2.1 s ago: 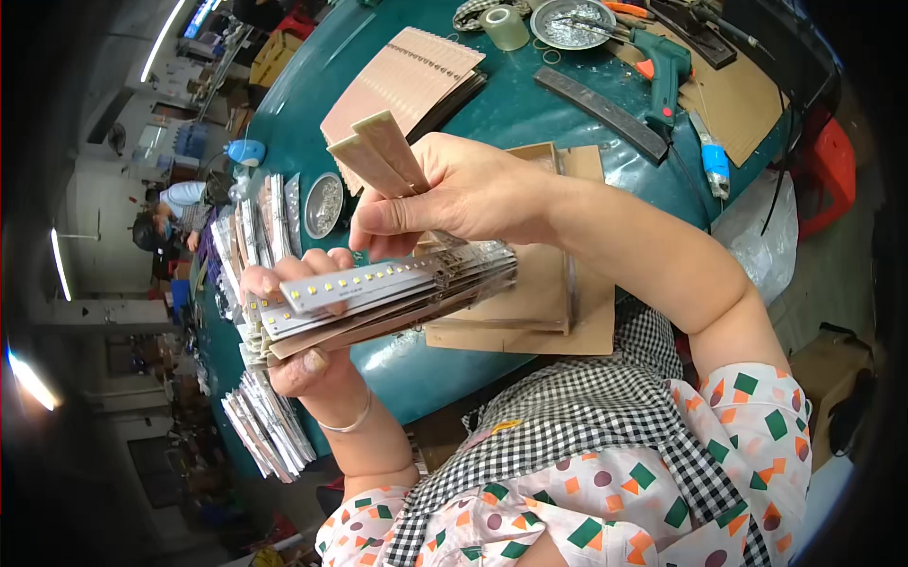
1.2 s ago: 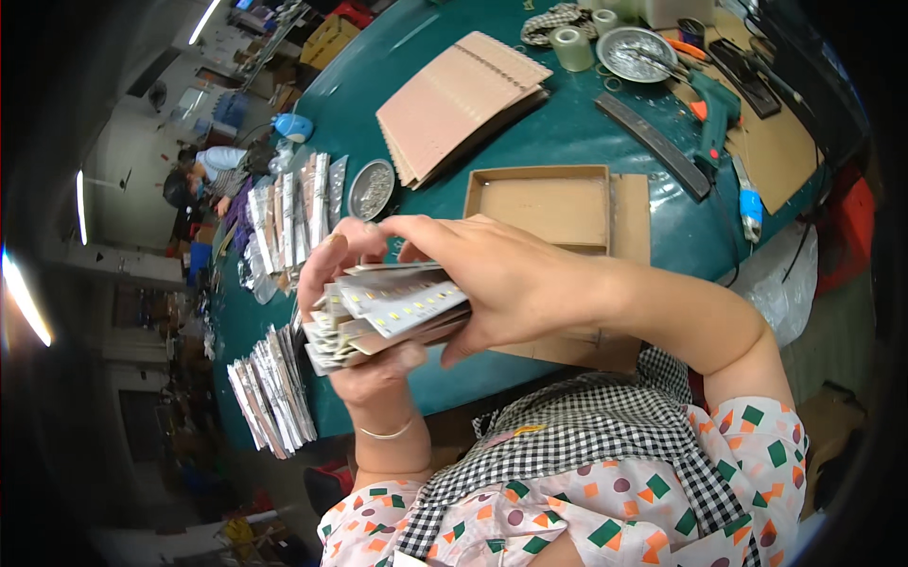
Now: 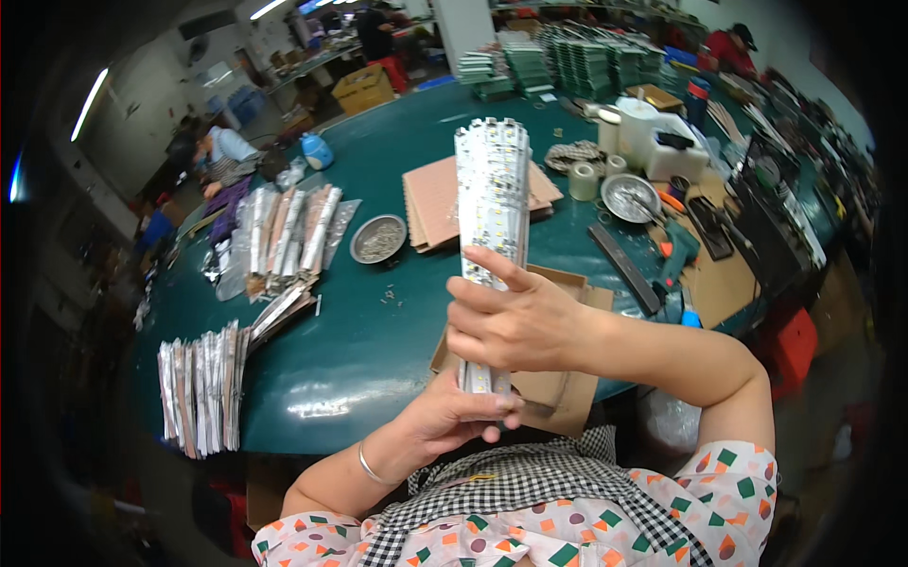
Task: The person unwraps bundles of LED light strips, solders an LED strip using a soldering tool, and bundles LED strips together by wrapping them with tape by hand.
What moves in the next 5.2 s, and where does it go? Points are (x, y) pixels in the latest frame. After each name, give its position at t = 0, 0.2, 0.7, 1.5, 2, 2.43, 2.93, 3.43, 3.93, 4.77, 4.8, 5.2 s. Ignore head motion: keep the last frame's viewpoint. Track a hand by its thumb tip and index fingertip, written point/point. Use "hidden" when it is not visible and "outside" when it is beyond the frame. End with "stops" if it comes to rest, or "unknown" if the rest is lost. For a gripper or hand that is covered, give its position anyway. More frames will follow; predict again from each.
bundle of LED strips: (491, 248) (469, 253) (370, 262) (439, 241) (471, 269) (509, 284) (509, 309) (481, 268) (482, 272) (471, 272) (470, 273) (479, 272)
roll of clear tape: (583, 180) (583, 180) (578, 179) (499, 323) (499, 349) (501, 362) (510, 368) (495, 356) (495, 360) (493, 358) (492, 358) (495, 348)
left hand: (510, 398)/(512, 378) (494, 392)/(496, 373) (433, 366)/(422, 345) (492, 343)/(471, 319) (493, 370)/(471, 343) (490, 380)/(470, 354) (492, 383)/(476, 358) (486, 376)/(467, 344) (484, 374)/(466, 345) stops
right hand: (476, 334)/(481, 331) (467, 344)/(440, 331) (578, 180)/(583, 161) (514, 342)/(512, 297) (507, 325)/(512, 323) (525, 301)/(522, 287) (528, 289)/(507, 250) (523, 354)/(519, 318) (508, 329)/(509, 323) (508, 349)/(507, 337) (504, 351)/(504, 337) (507, 319)/(505, 317)

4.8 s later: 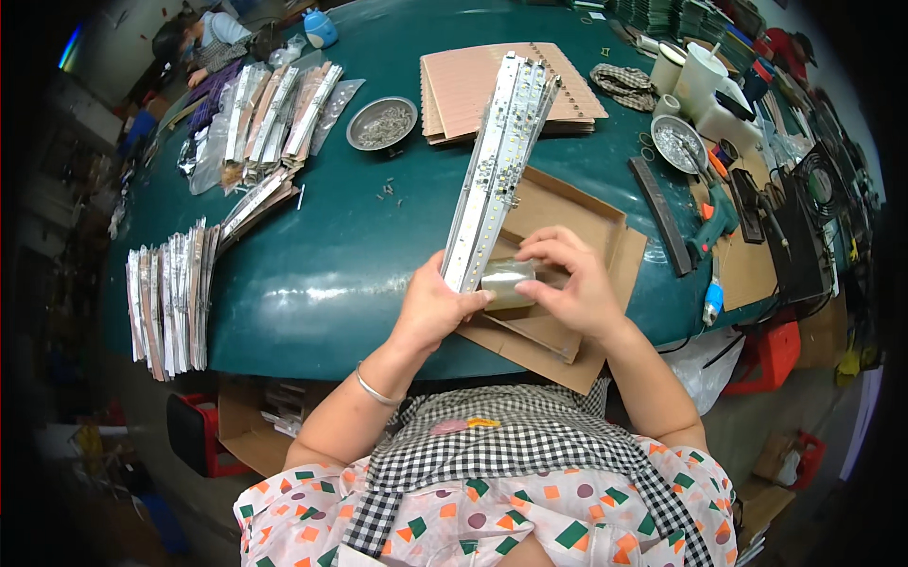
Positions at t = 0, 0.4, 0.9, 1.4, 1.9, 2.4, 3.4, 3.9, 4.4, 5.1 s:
bundle of LED strips: (495, 176) (506, 177) (574, 200) (567, 245) (559, 225) (605, 199) (633, 321) (657, 223) (618, 177) (533, 149)
roll of clear tape: (508, 283) (516, 273) (507, 308) (528, 312) (535, 275) (580, 252) (648, 172) (568, 325) (553, 269) (549, 259)
left hand: (491, 294)/(474, 265) (495, 293)/(476, 257) (487, 255)/(481, 235) (515, 250)/(511, 238) (507, 232)/(510, 208) (519, 248)/(522, 220) (529, 294)/(533, 279) (526, 277)/(526, 243) (507, 269)/(505, 241) (506, 287)/(487, 232)
right hand: (525, 278)/(527, 261) (536, 241)/(537, 239) (524, 263)/(513, 262) (536, 191)/(532, 196) (510, 156)/(512, 157) (554, 262)/(574, 210) (745, 257)/(632, 145) (586, 340)/(601, 326) (533, 275)/(543, 234) (518, 280)/(529, 244)

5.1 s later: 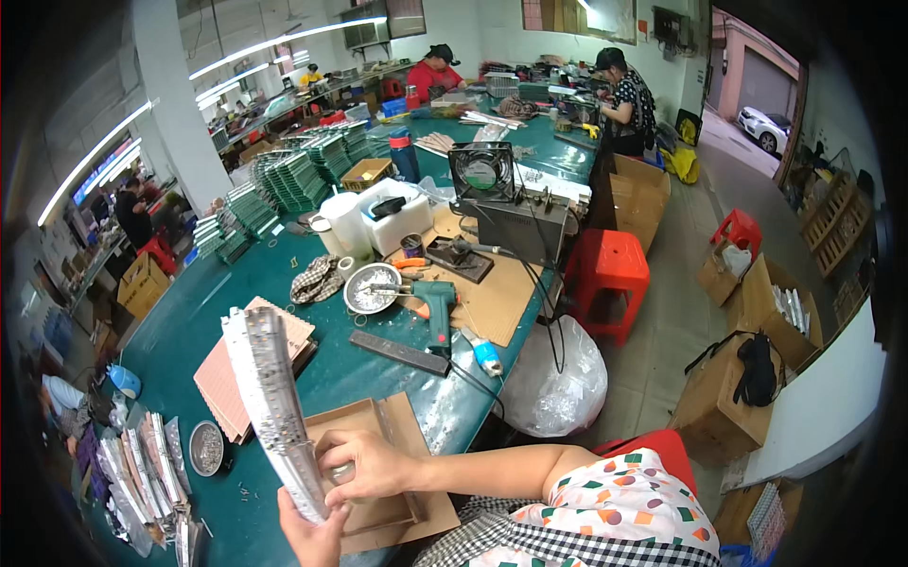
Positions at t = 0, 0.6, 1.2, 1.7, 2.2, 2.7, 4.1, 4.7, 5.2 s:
bundle of LED strips: (275, 414) (344, 423) (314, 418) (318, 429) (286, 435) (253, 437) (157, 561) (145, 447) (145, 459)
roll of clear tape: (339, 469) (371, 486) (351, 490) (371, 500) (363, 496) hidden hidden (321, 290) (321, 290)
left hand: (341, 502)/(300, 482) (343, 518)/(310, 499) (349, 504)/(327, 491) (337, 536)/(349, 519) (354, 510)/(320, 483) (327, 499)/(299, 475) outside (158, 468)/(153, 463) (166, 488)/(158, 486)
right hand: (333, 497)/(322, 472) (349, 504)/(318, 463) (348, 511)/(314, 486) (357, 505)/(337, 487) (347, 507)/(337, 499) (329, 488)/(334, 479) (319, 279)/(318, 276) (347, 400)/(341, 398) (336, 422)/(331, 420)

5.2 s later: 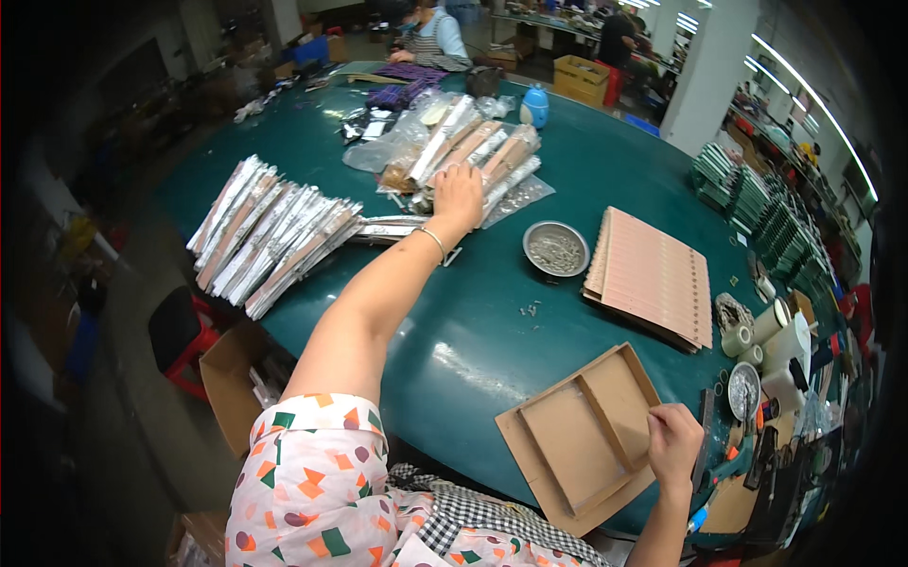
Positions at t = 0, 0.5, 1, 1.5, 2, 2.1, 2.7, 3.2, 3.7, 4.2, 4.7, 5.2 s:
bundle of LED strips: (220, 203) (220, 203) (230, 194) (163, 187) (538, 270) (615, 290) (697, 381) (667, 419) (644, 501) (693, 417) (707, 412) (623, 435)
piece of clear plastic wrap: hidden hidden hidden (164, 147) (576, 165) (655, 215) (750, 362) (714, 417) (653, 434) (671, 469) (630, 476) outside
left hand: (478, 191)/(474, 179) (220, 209)/(203, 208) (229, 224)/(212, 228) (202, 225)/(208, 226) (511, 425)/(529, 385) (564, 430)/(572, 391) (574, 409)/(598, 378) (562, 415)/(590, 393) (563, 424)/(610, 419) (581, 401)/(609, 383) (569, 379)/(613, 357) (490, 319)/(569, 318)
right hand: (655, 418)/(658, 414) (677, 440)/(680, 436) (656, 451)/(659, 444) (638, 437)/(638, 435) (584, 449)/(588, 445) (615, 459)/(627, 453) (642, 424)/(661, 398) (636, 420)/(639, 416) (684, 424)/(689, 431) (658, 515)/(672, 517) (650, 517)/(644, 515) (735, 546)/(724, 556)

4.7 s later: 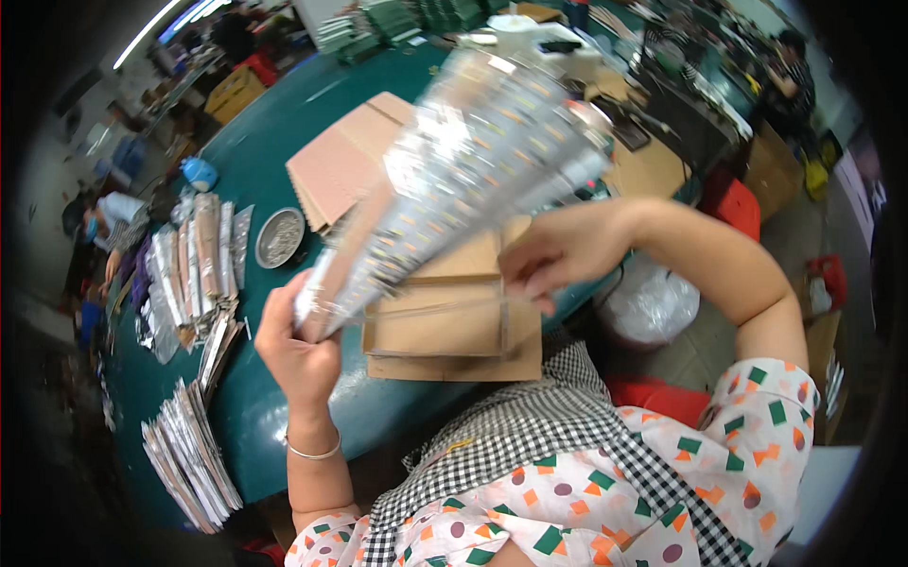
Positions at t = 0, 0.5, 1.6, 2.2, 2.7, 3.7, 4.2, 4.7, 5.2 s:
bundle of LED strips: (433, 191) (368, 306) (351, 227) (384, 232) (420, 231) (423, 218) (416, 227) (424, 229) (422, 233)
piece of clear plastic wrap: (461, 302) (691, 243) hidden hidden hidden hidden hidden hidden hidden
left hand: (326, 319)/(314, 275) (230, 366)/(236, 315) (327, 213)/(362, 131) (365, 209)/(347, 173) (402, 228)/(382, 166) (407, 230)/(380, 199) (389, 219)/(357, 181) (399, 224)/(371, 220) (413, 231)/(371, 203)
right hand: (531, 298)/(530, 301) (681, 194)/(686, 212) (348, 297)/(341, 175) (386, 241)/(361, 190) (435, 253)/(395, 184) (453, 218)/(414, 156) (454, 227)/(424, 160) (445, 245)/(415, 170) (453, 250)/(428, 177)

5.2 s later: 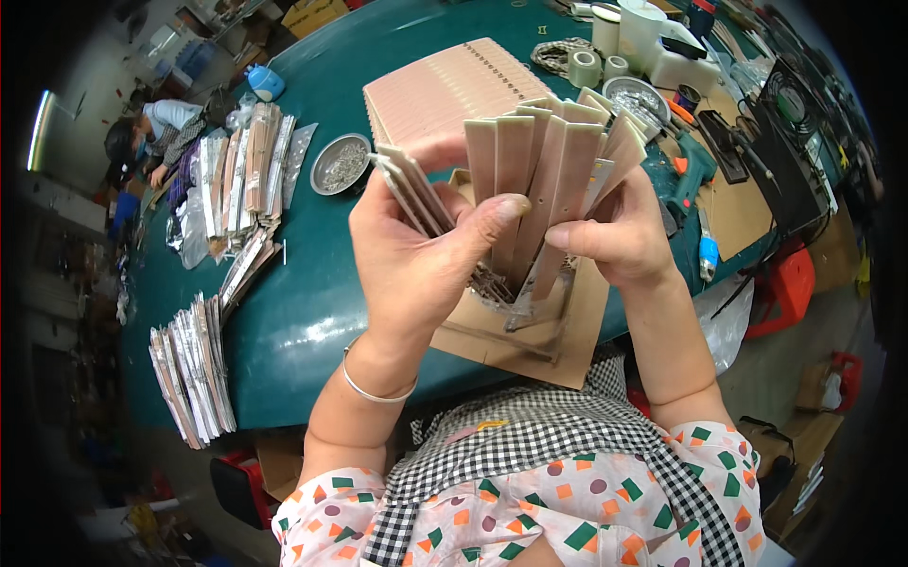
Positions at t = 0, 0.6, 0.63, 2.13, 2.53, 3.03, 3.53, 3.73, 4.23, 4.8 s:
bundle of LED strips: (522, 206) (531, 237) (526, 238) (547, 241) (538, 234) (531, 244) (527, 254) (519, 243) (512, 240) (508, 243)
left hand: (515, 203)/(469, 153) (481, 238)/(450, 211) (478, 241)/(449, 214) (480, 307)/(460, 238) (497, 307)/(474, 262) (482, 342)/(441, 285) (516, 311)/(476, 157) (512, 283)/(473, 172) (494, 255)/(471, 188) (494, 243)/(426, 166)
right hand: (555, 237)/(540, 141) (528, 278)/(557, 176) (533, 274)/(562, 176) (552, 257)/(565, 194) (534, 238)/(551, 170) (540, 257)/(566, 148) (553, 280)/(541, 175) (567, 269)/(555, 184) (552, 271)/(540, 190) (521, 265)/(518, 213)

